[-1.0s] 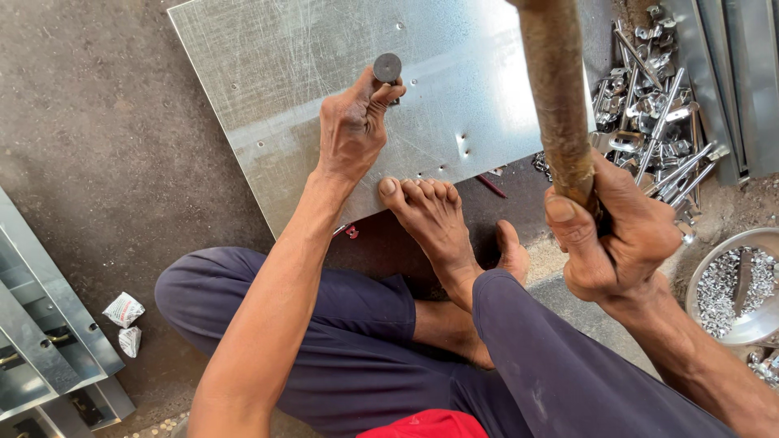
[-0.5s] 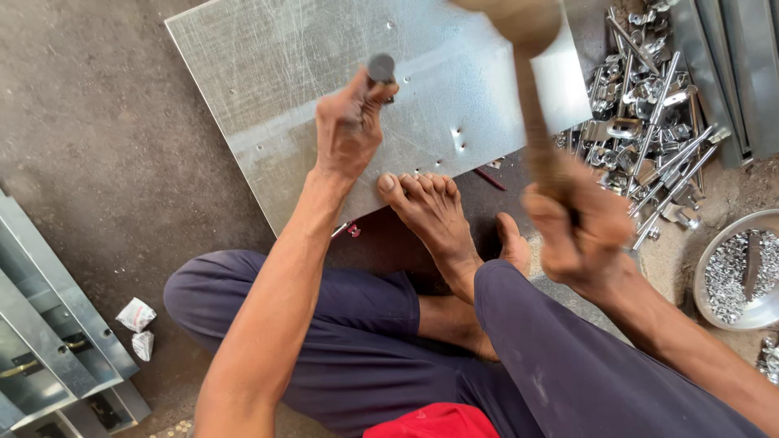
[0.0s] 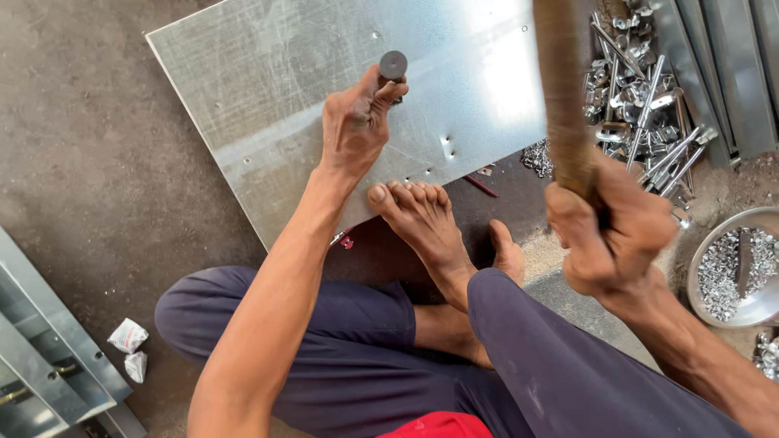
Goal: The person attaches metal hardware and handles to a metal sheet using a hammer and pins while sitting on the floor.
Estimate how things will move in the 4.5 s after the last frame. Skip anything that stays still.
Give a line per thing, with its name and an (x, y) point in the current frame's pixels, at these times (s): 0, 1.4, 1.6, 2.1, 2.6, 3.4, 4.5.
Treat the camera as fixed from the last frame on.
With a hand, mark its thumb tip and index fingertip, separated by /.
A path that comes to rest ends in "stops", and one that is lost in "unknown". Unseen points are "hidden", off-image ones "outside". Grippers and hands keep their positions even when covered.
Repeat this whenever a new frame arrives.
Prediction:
wooden-handled hammer: (565, 103) (571, 274) (571, 274) (571, 274) (571, 274) (571, 274) hidden
galvanized metal sheet with holes: (353, 85) (374, 106) (369, 111) (376, 104) (376, 114) stops
steel latch rod with hasp: (340, 237) (340, 237) (340, 237) (340, 237) (368, 237) (343, 236) (343, 236)
left hand: (403, 86)/(399, 76) (374, 249)/(330, 210) (367, 252)/(313, 212) (362, 238)/(322, 220) (359, 260)/(347, 238) (286, 274)/(279, 244) (428, 240)/(421, 214)
right hand: (568, 190)/(558, 191) (544, 186)/(536, 165) (576, 170)/(575, 155) (547, 144)/(551, 142) (555, 131)/(560, 135) (551, 144)/(560, 148) (440, 230)/(438, 217)

